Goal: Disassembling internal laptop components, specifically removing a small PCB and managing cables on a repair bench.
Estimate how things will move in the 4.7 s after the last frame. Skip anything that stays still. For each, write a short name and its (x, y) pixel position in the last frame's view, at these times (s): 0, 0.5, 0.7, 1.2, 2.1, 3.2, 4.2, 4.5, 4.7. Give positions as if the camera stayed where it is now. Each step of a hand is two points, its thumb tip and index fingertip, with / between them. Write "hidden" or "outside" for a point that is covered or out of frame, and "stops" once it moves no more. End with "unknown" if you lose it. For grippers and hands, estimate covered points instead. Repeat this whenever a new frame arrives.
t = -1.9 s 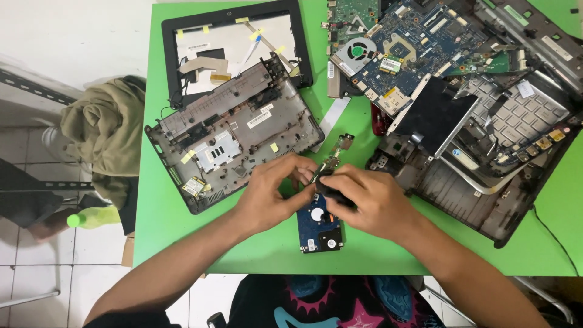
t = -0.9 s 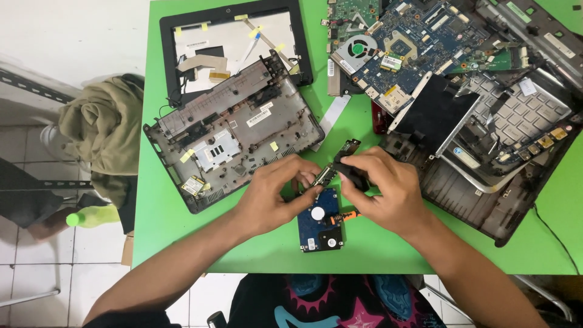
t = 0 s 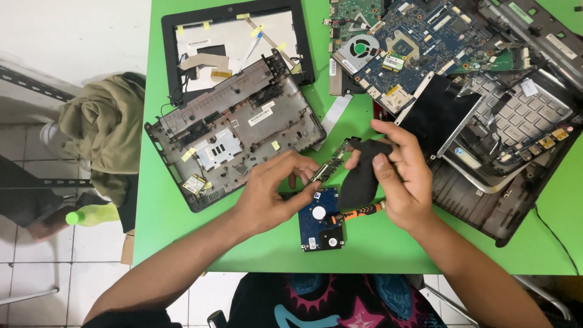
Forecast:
small green circuit board: (328, 169) (328, 169) (327, 167) (322, 164) (327, 168) (322, 165) (316, 162) (318, 170) (318, 171)
black cleaning cloth: (363, 175) (366, 183) (383, 164) (390, 180) (373, 179) (363, 185) (369, 174) (365, 175) (362, 179)
left hand: (318, 185)/(319, 167) (317, 184)/(319, 166) (317, 182)/(317, 166) (313, 179)/(312, 166) (319, 184)/(320, 170) (312, 173)/(317, 164) (312, 179)/(313, 156) (317, 182)/(316, 164) (318, 183)/(316, 166)
right hand: (379, 155)/(373, 123) (383, 162)/(364, 134) (397, 148)/(377, 126) (408, 152)/(410, 156) (355, 162)/(367, 152) (349, 166)/(353, 161) (355, 154)/(358, 147) (353, 156)/(353, 150) (353, 159)/(352, 154)

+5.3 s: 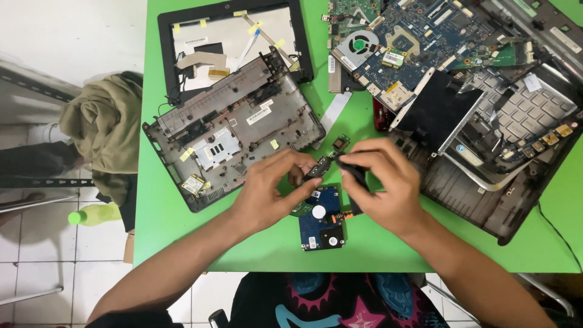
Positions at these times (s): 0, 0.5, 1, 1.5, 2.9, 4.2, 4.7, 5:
black cleaning cloth: (356, 179) (369, 173) (366, 172) (358, 178) (374, 169) (363, 171) (355, 172) (363, 167)
left hand: (317, 183)/(315, 166) (318, 185)/(317, 168) (319, 185)/(318, 168) (319, 186)/(318, 169) (320, 188)/(320, 171) (314, 179)/(316, 153) (317, 182)/(314, 157) (315, 178)/(310, 154)
right hand: (345, 165)/(342, 159) (356, 155)/(356, 149) (356, 155)/(351, 149) (346, 163)/(345, 158) (363, 150)/(366, 144) (350, 155)/(347, 151) (344, 160)/(339, 155) (353, 152)/(347, 149)

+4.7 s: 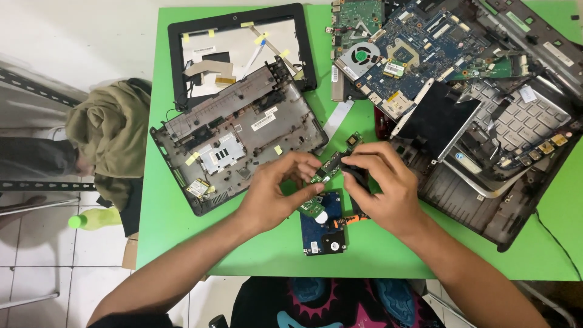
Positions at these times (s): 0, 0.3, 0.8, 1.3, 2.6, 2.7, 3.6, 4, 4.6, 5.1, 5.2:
small green circuit board: (325, 172) (325, 169) (325, 171) (326, 171) (327, 170) (327, 171) (330, 170) (322, 166) (328, 166) (336, 162) (335, 162)
black cleaning cloth: (359, 178) (366, 173) (361, 177) (356, 181) (359, 181) (359, 181) (355, 179) (351, 185) (340, 193) (350, 184) (356, 180)
left hand: (321, 187)/(318, 162) (319, 183)/(314, 160) (320, 185)/(316, 162) (319, 184)/(316, 162) (318, 177)/(323, 169) (318, 177)/(323, 169) (322, 182)/(326, 171) (316, 181)/(315, 163) (318, 186)/(320, 160) (324, 195)/(328, 156) (323, 195)/(328, 154)
right hand: (348, 165)/(343, 161) (356, 158)/(351, 155) (348, 166)/(344, 160) (344, 171)/(338, 165) (349, 172)/(346, 166) (351, 172)/(347, 166) (347, 169)/(341, 165) (343, 175)/(338, 172) (326, 185)/(321, 181) (338, 176)/(335, 172) (345, 170)/(341, 164)

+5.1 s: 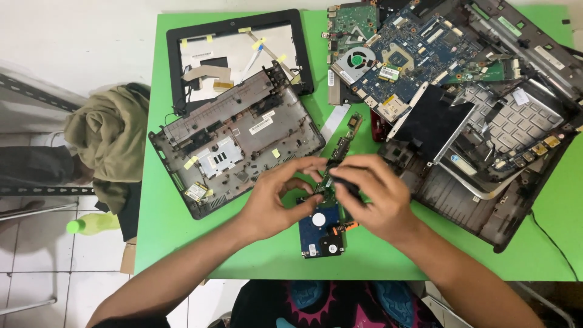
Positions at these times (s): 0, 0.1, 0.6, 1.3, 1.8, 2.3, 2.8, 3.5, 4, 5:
small green circuit board: (333, 165) (332, 165) (329, 163) (319, 166) (323, 168) (326, 169) (322, 168) (312, 156) (293, 148) (294, 151)
black cleaning cloth: (347, 187) (353, 183) (347, 187) (337, 197) (345, 190) (346, 190) (339, 196) (340, 195) (350, 183) (342, 183)
left hand: (322, 198)/(325, 159) (321, 197)/(325, 158) (320, 194)/(322, 155) (314, 184)/(314, 153) (315, 184)/(316, 156) (315, 185)/(318, 157) (313, 183)/(314, 155) (304, 172)/(302, 147) (294, 167)/(282, 136) (302, 169)/(288, 151)
right hand: (335, 178)/(332, 174) (342, 173)/(338, 166) (334, 180)/(331, 174) (326, 188)/(317, 183) (332, 182)/(328, 177) (332, 182)/(329, 177) (327, 188)/(322, 185) (329, 188)/(322, 185) (339, 175)/(334, 167) (331, 178)/(327, 169)

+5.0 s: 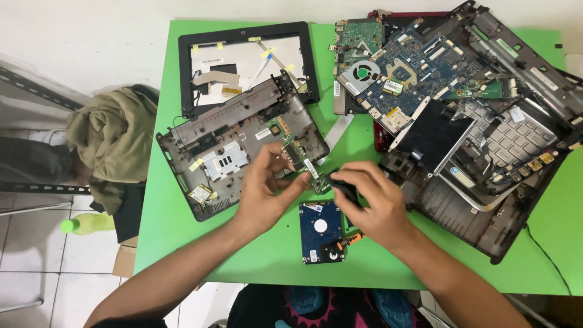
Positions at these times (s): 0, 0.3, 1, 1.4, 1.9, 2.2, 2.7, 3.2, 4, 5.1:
small green circuit board: (301, 158) (301, 159) (298, 159) (294, 158) (292, 158) (291, 157) (294, 154) (293, 155) (297, 156) (315, 200)
black cleaning cloth: (346, 190) (344, 193) (345, 198) (333, 206) (336, 206) (347, 194) (347, 194) (353, 192) (361, 187) (362, 191)
left hand: (308, 175)/(295, 157) (307, 177)/(294, 158) (306, 175)/(293, 155) (302, 174)/(288, 156) (299, 175)/(286, 155) (299, 175)/(286, 155) (298, 173)/(285, 156) (300, 170)/(288, 151) (303, 174)/(291, 156) (309, 184)/(316, 195)
right hand: (336, 185)/(332, 176) (334, 187)/(330, 179) (332, 192)/(328, 188) (324, 200)/(320, 197) (324, 199)/(320, 195) (336, 189)/(332, 182) (337, 186)/(330, 182) (345, 181)/(339, 175) (352, 171)/(349, 164) (355, 176)/(352, 176)

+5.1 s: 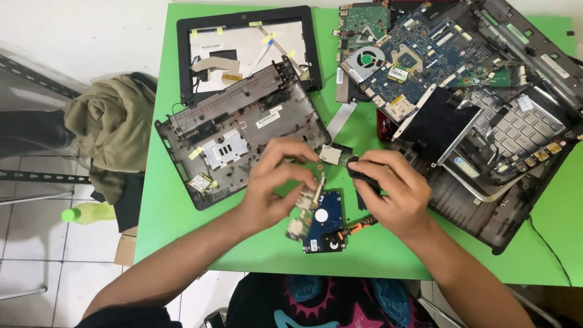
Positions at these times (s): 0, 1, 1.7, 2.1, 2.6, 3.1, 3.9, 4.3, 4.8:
small green circuit board: (315, 190) (311, 177) (319, 174) (322, 179) (324, 175) (309, 173) (317, 185) (318, 187) (316, 193)
black cleaning cloth: (363, 180) (360, 178) (365, 181) (370, 185) (364, 179) (367, 175) (353, 183) (358, 180) (346, 185)
left hand: (310, 173)/(317, 184) (311, 169)/(314, 155) (317, 183)/(326, 184) (315, 193)/(320, 191) (322, 184)/(319, 186) (306, 160)/(308, 157) (315, 172)/(317, 167) (317, 172)/(319, 167) (320, 175)/(322, 171)
right hand: (357, 165)/(354, 165) (346, 170)/(341, 164) (352, 172)/(355, 161) (358, 163)/(353, 158) (353, 167)/(346, 159) (351, 164)/(353, 153) (341, 171)/(337, 165) (348, 169)/(343, 161) (332, 178)/(329, 169)

